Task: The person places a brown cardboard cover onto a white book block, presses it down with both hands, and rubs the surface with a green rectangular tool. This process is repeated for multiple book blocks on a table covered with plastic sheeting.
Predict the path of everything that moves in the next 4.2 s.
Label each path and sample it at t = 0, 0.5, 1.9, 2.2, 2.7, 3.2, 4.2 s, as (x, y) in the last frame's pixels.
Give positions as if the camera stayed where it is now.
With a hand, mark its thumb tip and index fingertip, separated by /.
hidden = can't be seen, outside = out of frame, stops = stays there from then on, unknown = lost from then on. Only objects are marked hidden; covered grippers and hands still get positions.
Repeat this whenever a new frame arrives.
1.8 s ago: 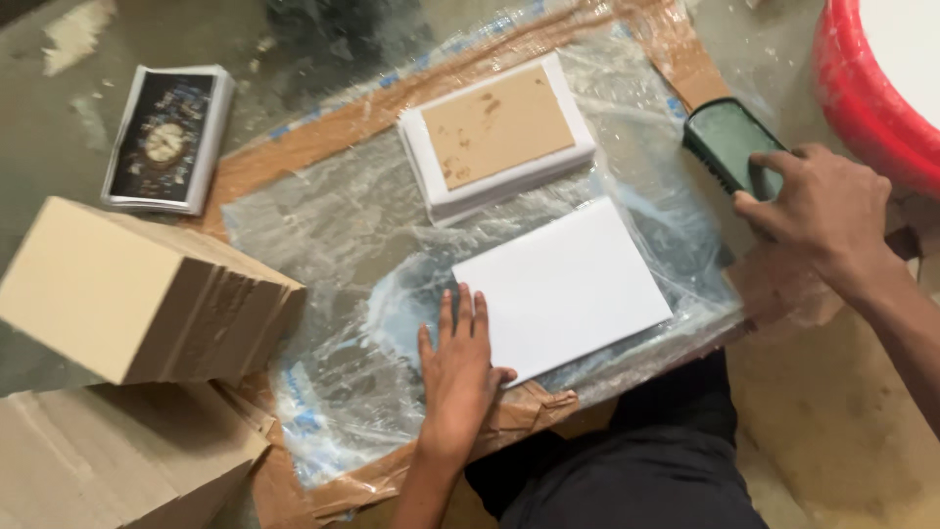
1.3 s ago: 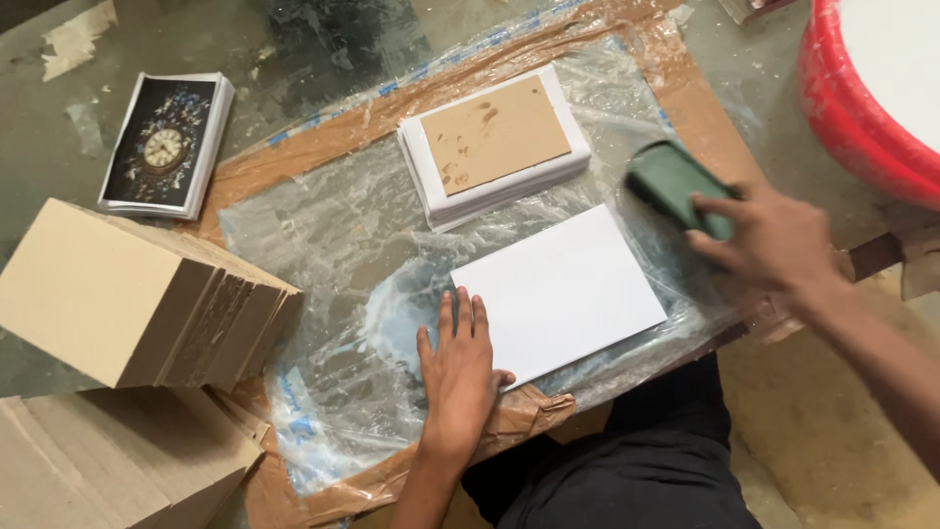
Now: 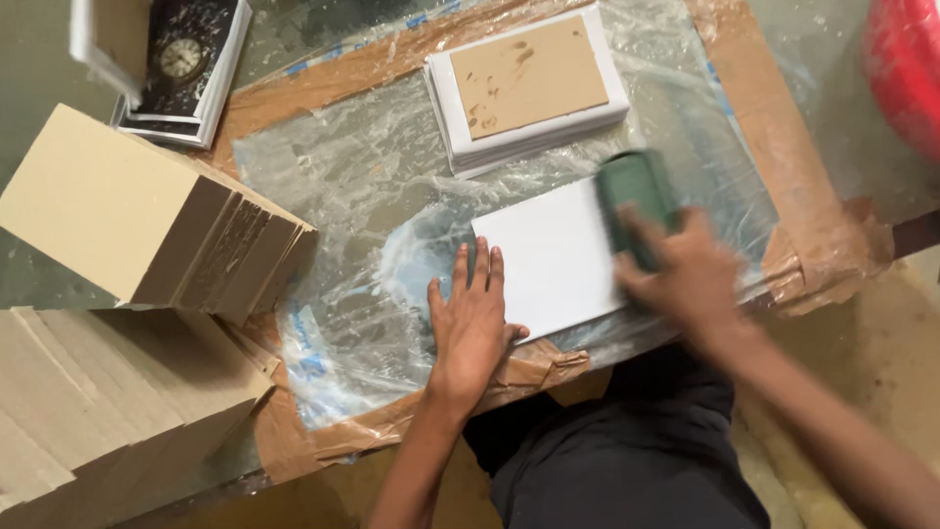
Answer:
green rectangular brush: (642, 220) (636, 228) hidden (741, 125) stops
brown cardboard cover: (97, 201) (97, 201) (118, 216) (94, 171) (604, 241) (591, 253) (590, 249)
left hand: (525, 334)/(494, 249) (521, 338)/(496, 260) (199, 161)/(151, 221) (166, 159)/(110, 201) (568, 312)/(581, 279) (564, 336)/(575, 293) (531, 266)/(488, 229)

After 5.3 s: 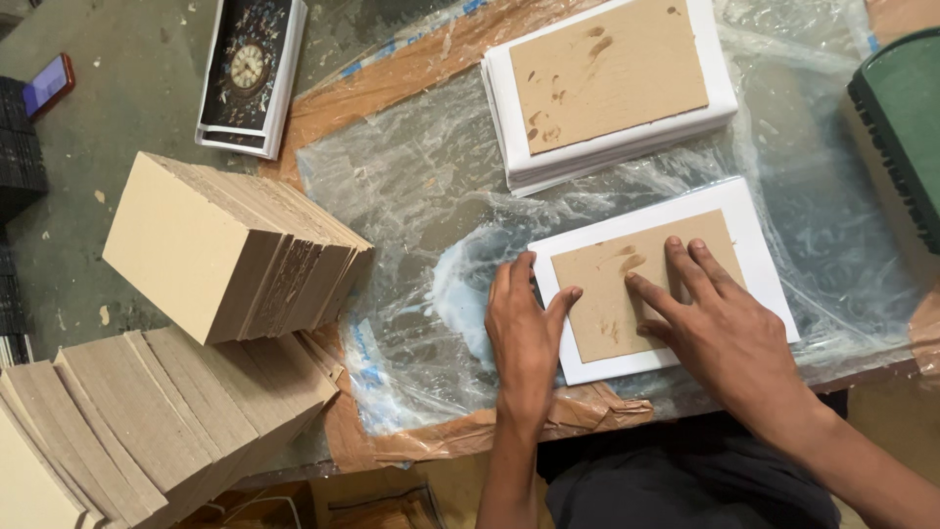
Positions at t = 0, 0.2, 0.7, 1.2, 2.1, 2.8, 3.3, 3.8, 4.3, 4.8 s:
green rectangular brush: (903, 132) (903, 132) (903, 132) (903, 132) (903, 132) (903, 132) (903, 132) (903, 132) outside outside
brown cardboard cover: (649, 287) (649, 287) (649, 287) (649, 287) (645, 293) (651, 263) (592, 51) stops
white paper sheet: (661, 282) (661, 282) (661, 282) (661, 282) (654, 290) (660, 262) (605, 51) (599, 46) stops
left hand: (578, 290)/(528, 252) (577, 290)/(529, 255) (585, 332)/(543, 298) (602, 388)/(565, 338) (600, 380)/(569, 328) (602, 323)/(567, 270) (537, 115)/(506, 61) (548, 207)/(475, 148) (581, 323)/(552, 236) (575, 319)/(542, 240)
right hand: (645, 330)/(631, 276) (646, 327)/(633, 276) (647, 327)/(636, 276) (644, 325)/(633, 273) (645, 325)/(638, 274) (635, 305)/(630, 257) (832, 301)/(833, 258) (875, 227)/(914, 166) outside outside

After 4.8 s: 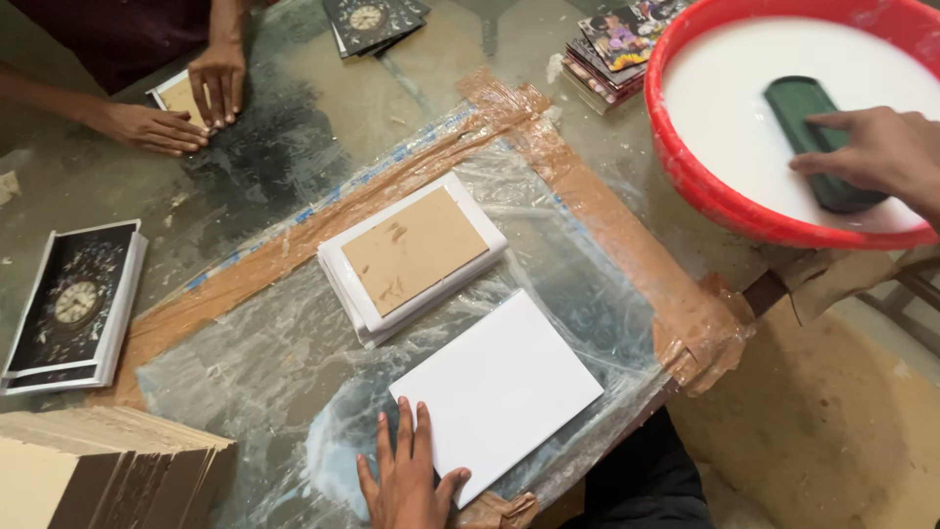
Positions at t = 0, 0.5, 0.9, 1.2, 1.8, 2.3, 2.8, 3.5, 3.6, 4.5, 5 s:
green rectangular brush: (822, 143) (609, 255) (576, 266) (602, 267) (585, 272) (593, 270) (655, 240) (625, 305) (617, 303) (626, 262) (626, 262)
brown cardboard cover: (29, 488) (29, 488) (29, 488) (29, 488) (29, 488) (29, 488) (29, 488) (29, 488) (29, 488) outside (4, 454)
left hand: (467, 474)/(418, 406) (466, 476)/(419, 401) (464, 474)/(417, 400) (467, 475)/(420, 401) (464, 474)/(417, 400) (465, 475)/(419, 397) (464, 478)/(418, 399) (603, 456)/(582, 397) (635, 447)/(614, 393) (42, 452)/(0, 523) outside
right hand: (787, 172)/(811, 128) (609, 299)/(605, 238) (538, 274)/(537, 228) (480, 223)/(489, 179) (569, 298)/(579, 249) (588, 301)/(579, 257) (633, 270)/(633, 226) (603, 328)/(611, 272) (596, 332)/(605, 269) unknown

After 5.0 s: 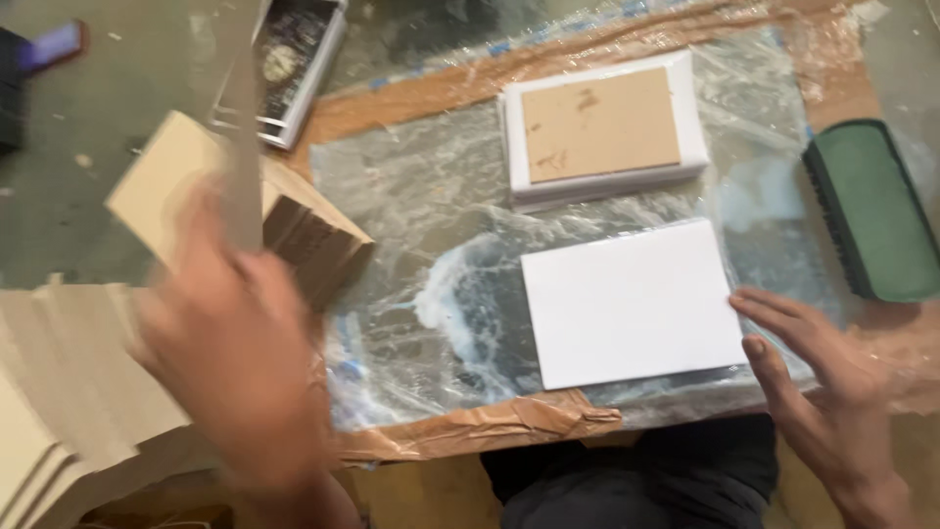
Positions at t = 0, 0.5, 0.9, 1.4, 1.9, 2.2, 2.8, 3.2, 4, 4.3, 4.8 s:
green rectangular brush: (874, 212) (874, 212) (874, 212) (874, 212) (874, 212) (874, 212) (874, 212) (874, 212) (588, 289) (832, 270) (488, 324)
brown cardboard cover: (244, 147) (635, 310) (635, 305) (634, 307) (634, 307) (634, 307) (622, 263) (591, 131) stops
white paper sheet: (633, 306) (633, 306) (633, 306) (633, 306) (633, 306) (633, 306) (624, 269) (596, 135) stops
left hand: (249, 277)/(208, 219) (589, 384)/(608, 339) (589, 386)/(608, 337) (573, 300)/(531, 258) (570, 302)/(531, 269) (556, 290)/(543, 293) (581, 295)/(530, 234) (553, 149)/(500, 103) (552, 364)/(527, 275) (632, 376)/(644, 320) (710, 440)/(698, 384)
right hand: (745, 340)/(738, 299) (709, 339)/(707, 304) (715, 340)/(697, 299) (654, 331)/(648, 291) (655, 336)/(648, 295) (655, 337)/(649, 295) (699, 322)/(702, 286) (780, 331)/(787, 291) (582, 329)/(593, 248) (773, 297)/(831, 221) (491, 363)/(504, 298)

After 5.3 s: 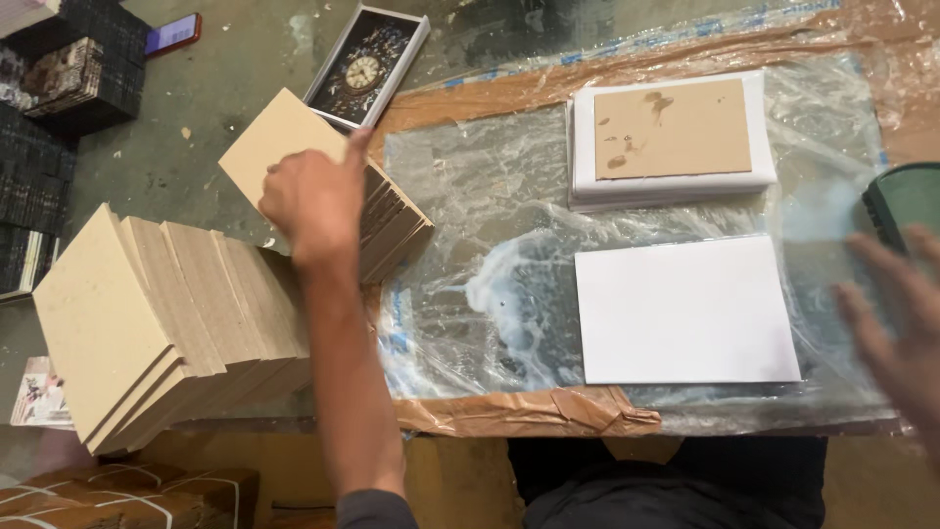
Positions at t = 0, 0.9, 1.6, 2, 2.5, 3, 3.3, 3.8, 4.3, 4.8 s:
brown cardboard cover: (291, 159) (695, 308) (696, 305) (696, 298) (696, 298) (696, 298) (696, 298) (695, 295) (697, 295) (696, 275)
white paper sheet: (686, 312) (686, 312) (686, 312) (686, 312) (686, 312) (686, 312) (686, 312) (692, 299) (695, 300) (698, 281)
left hand: (359, 140)/(305, 164) (634, 376)/(663, 339) (637, 376)/(659, 337) (621, 294)/(613, 252) (628, 293)/(593, 246) (630, 292)/(592, 256) (606, 276)/(591, 269) (628, 303)/(608, 267) (638, 327)/(605, 244) (631, 299)/(611, 246)

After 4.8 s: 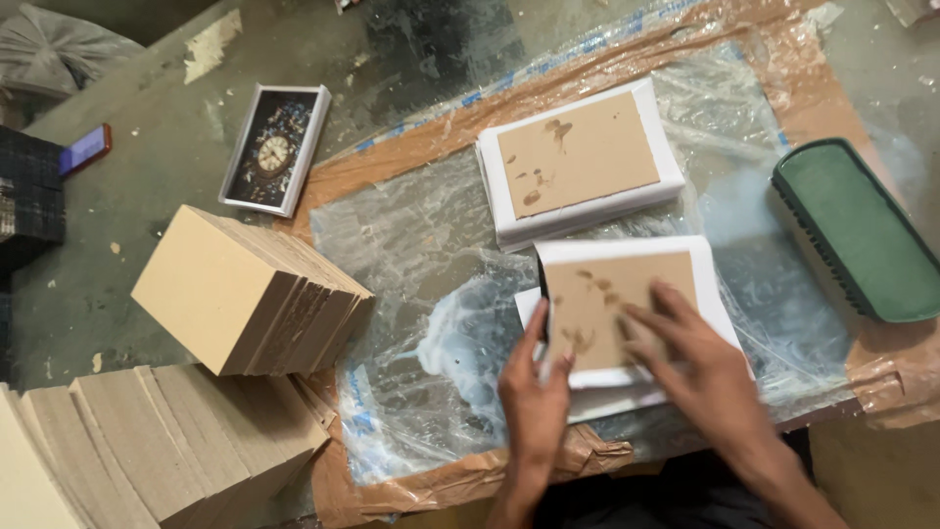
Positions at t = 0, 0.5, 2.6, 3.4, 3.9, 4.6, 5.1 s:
green rectangular brush: (856, 231) (856, 231) (804, 289) (831, 251) stops
brown cardboard cover: (623, 312) (572, 152) (579, 157) stops
brown cardboard cover: (204, 288) (204, 288) (187, 288) (624, 341) stops
white paper sheet: (632, 312) (575, 153) (582, 159) stops
left hand: (564, 350)/(535, 299) (521, 196)/(482, 161) (264, 252)/(232, 307) (570, 417)/(589, 376) (576, 386)/(576, 361) (552, 332)/(511, 304) (548, 336)/(504, 307)
right hand: (635, 352)/(630, 304) (794, 364)/(796, 319) (749, 334)/(766, 275) (723, 383)/(717, 345) (699, 370)/(691, 330) (629, 372)/(617, 336) (620, 372)/(614, 339)

